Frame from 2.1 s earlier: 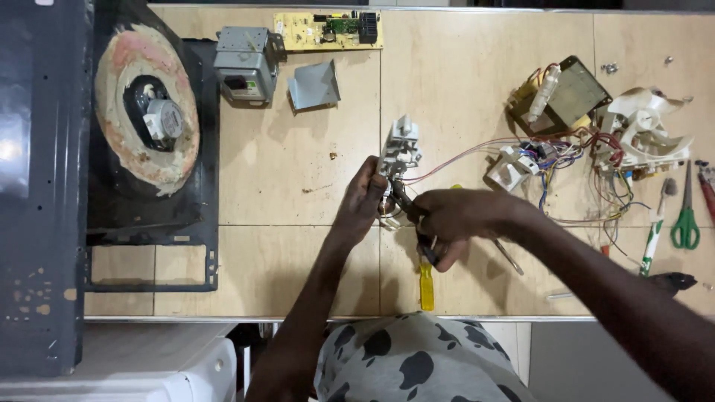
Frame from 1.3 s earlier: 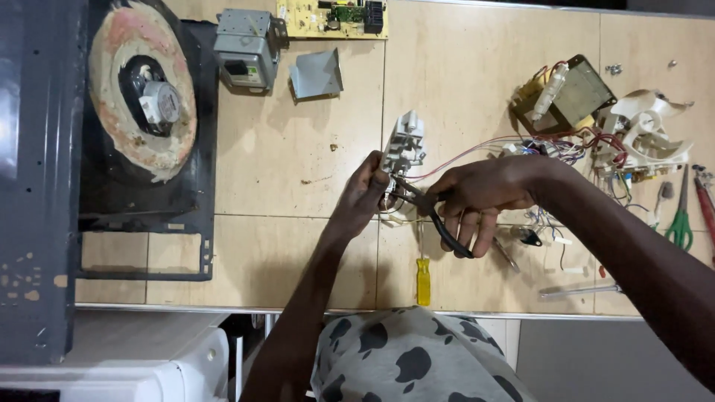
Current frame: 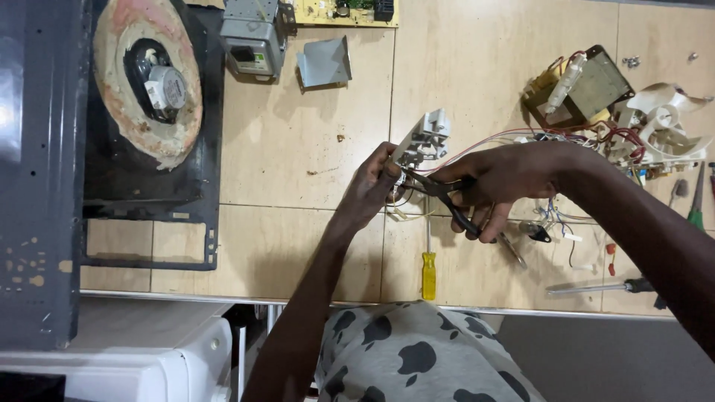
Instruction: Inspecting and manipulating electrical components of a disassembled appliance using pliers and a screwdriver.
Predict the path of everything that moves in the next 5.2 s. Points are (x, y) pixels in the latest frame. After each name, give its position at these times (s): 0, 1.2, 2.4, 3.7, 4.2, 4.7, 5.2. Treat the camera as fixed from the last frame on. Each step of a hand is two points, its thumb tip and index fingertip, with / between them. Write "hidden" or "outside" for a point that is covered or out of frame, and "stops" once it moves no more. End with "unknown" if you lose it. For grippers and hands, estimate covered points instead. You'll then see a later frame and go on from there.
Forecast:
white plastic latch switch bracket: (420, 145) (420, 145) (418, 141) (398, 138) (387, 132) (402, 128) (432, 143)
black needle-nose pliers: (441, 197) (440, 197) (442, 197) (478, 208) (462, 228) (469, 259) (469, 259)
left hand: (393, 162)/(408, 158) (393, 162)/(408, 157) (393, 157)/(410, 160) (386, 162)/(398, 162) (395, 175)/(388, 166) (410, 169)/(403, 179) (372, 189)/(331, 179)
right hand: (465, 197)/(445, 181) (443, 197)/(434, 180) (437, 187)/(429, 193) (483, 208)/(460, 196) (464, 242)/(474, 239) (433, 197)/(424, 175) (439, 191)/(447, 179)

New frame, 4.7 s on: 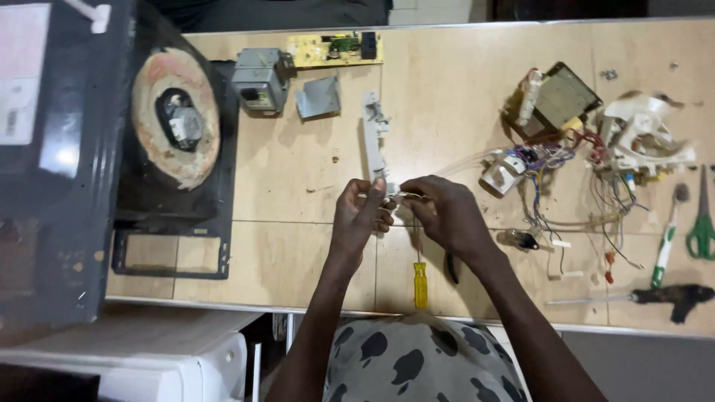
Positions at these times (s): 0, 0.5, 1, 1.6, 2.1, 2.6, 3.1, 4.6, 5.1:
white plastic latch switch bracket: (375, 145) (399, 155) (407, 138) (420, 145) (429, 143) (425, 155) (437, 165) (429, 185) (387, 202)
left hand: (381, 179)/(380, 190) (331, 190)/(310, 188) (399, 187)/(390, 185) (412, 195)/(394, 186) (417, 196)/(395, 186) (392, 192)/(382, 188) (389, 188)/(378, 187) (413, 200)/(410, 177) (384, 169)/(385, 170)
right hand: (411, 205)/(400, 186) (409, 198)/(415, 186) (430, 203)/(418, 193) (422, 208)/(414, 201) (415, 207)/(407, 207) (410, 204)/(413, 224) (404, 218)/(410, 229) (466, 190)/(446, 219) (465, 242)/(468, 238)

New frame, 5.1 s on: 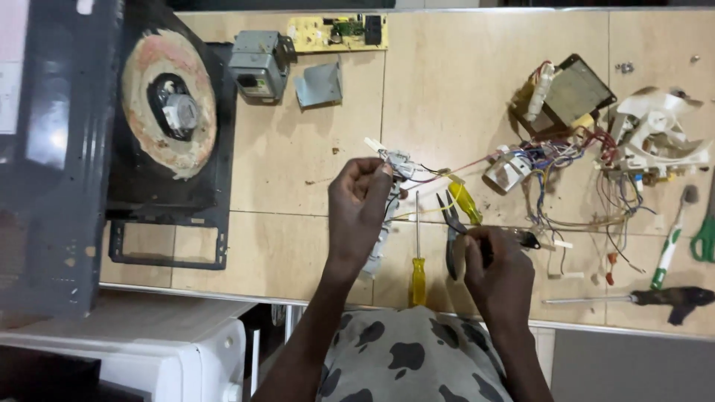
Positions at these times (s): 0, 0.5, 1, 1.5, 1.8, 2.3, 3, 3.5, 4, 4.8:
white plastic latch switch bracket: (389, 201) (386, 227) (385, 229) (382, 228) (388, 231) (368, 223) (365, 194) (372, 174) (372, 174) (379, 173)
black needle-nose pliers: (455, 230) (454, 230) (467, 236) (414, 250) (416, 236) (445, 235) (436, 219) (425, 193) (404, 186) (397, 186)
left hand: (386, 167)/(387, 167) (380, 168)/(393, 184) (386, 176)/(397, 183) (380, 175)/(394, 181) (383, 181)/(399, 187) (378, 192)/(383, 205) (374, 183)/(378, 193) (376, 159)/(378, 179) stops
right hand: (467, 241)/(470, 236) (448, 257)/(464, 246) (468, 249)/(483, 278) (417, 258)/(396, 272) (407, 244)/(403, 268) (437, 247)/(444, 272) (426, 233)/(438, 243) (432, 217)/(417, 197) (427, 209)/(412, 193) (431, 209)/(413, 188)

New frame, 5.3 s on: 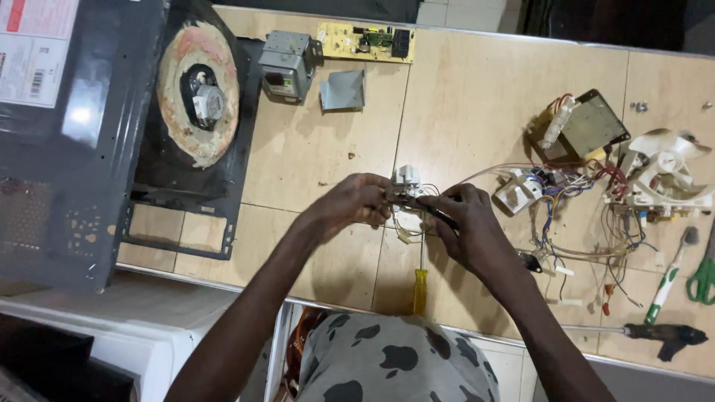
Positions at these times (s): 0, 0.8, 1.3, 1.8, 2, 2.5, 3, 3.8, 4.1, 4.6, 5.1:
white plastic latch switch bracket: (406, 186) (406, 187) (392, 172) (395, 172) (396, 176) (392, 168) (387, 157) (390, 173) (390, 174) (387, 164) (378, 233)
black needle-nose pliers: (428, 207) (414, 220) (424, 225) (401, 222) (398, 220) (435, 231) (454, 247) (464, 242) stops
left hand: (386, 195)/(395, 191) (396, 203)/(397, 187) (391, 199)/(392, 183) (395, 197)/(394, 190) (394, 197)/(394, 188) (392, 196)/(387, 189) (396, 197)/(387, 191) (394, 196)/(387, 194) (394, 193)/(385, 191) (397, 190)/(393, 186) (380, 209)/(405, 202)
right hand: (437, 224)/(423, 202) (434, 224)/(419, 201) (455, 239)/(444, 208) (440, 239)/(450, 233) (436, 232)/(446, 228) (466, 231)/(479, 239) (468, 251)/(484, 236) (409, 216)/(415, 224) (408, 215)/(414, 222) (413, 214)/(420, 219) (416, 218)/(425, 203)

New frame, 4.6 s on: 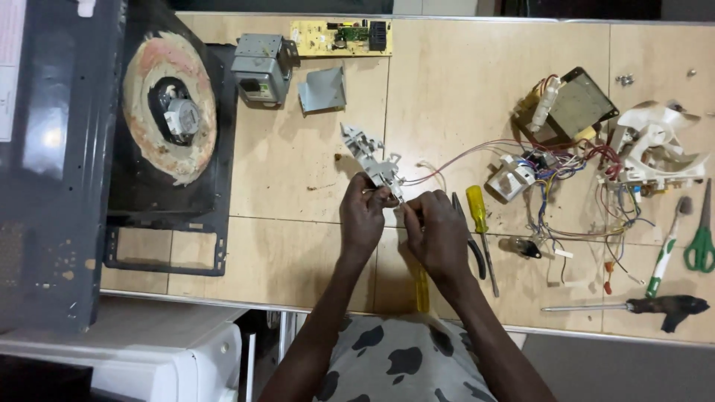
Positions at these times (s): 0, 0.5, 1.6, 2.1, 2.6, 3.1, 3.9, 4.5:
white plastic latch switch bracket: (373, 161) (370, 234) (405, 232) (428, 248) (440, 226) (448, 221) (436, 224) (418, 221)
left hand: (386, 186)/(382, 182) (368, 211)/(394, 200) (407, 219)/(405, 180) (430, 228)/(428, 174) (437, 226)/(434, 172) (441, 227)/(441, 179) (427, 231)/(434, 178) (443, 228)/(428, 188)
right hand: (405, 209)/(412, 214) (407, 214)/(416, 198) (474, 203)/(468, 193) (518, 198)/(507, 191) (520, 209)/(507, 201) (520, 210)/(498, 211) (507, 220)/(492, 211) (491, 232)/(479, 228)

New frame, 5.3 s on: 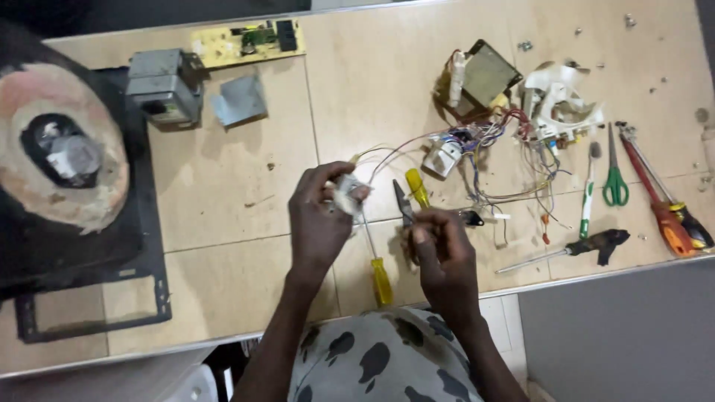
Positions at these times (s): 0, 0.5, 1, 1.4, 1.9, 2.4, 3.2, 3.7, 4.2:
white plastic latch switch bracket: (347, 195) (345, 197) (334, 199) (336, 218) (342, 231) (343, 228) (343, 238) (339, 242) (344, 237)
yellow-handled screwdriver: (380, 277) (380, 277) (387, 262) (435, 261) (422, 255) (427, 229) (403, 222) (395, 218) (381, 229)
left hand: (368, 188)/(350, 165) (361, 180)/(345, 156) (351, 203)/(342, 171) (366, 208)/(348, 178) (371, 220)/(366, 180) (366, 214)/(371, 185) (361, 219)/(367, 191) (356, 215)/(364, 193) (362, 216)/(368, 199)
right hand: (422, 228)/(418, 218) (416, 273)/(419, 261) (383, 275)/(395, 267) (453, 269)/(435, 258) (420, 264)/(411, 230) (457, 243)/(435, 217) (428, 236)/(415, 218) (428, 230)/(415, 211) (424, 244)/(407, 232)

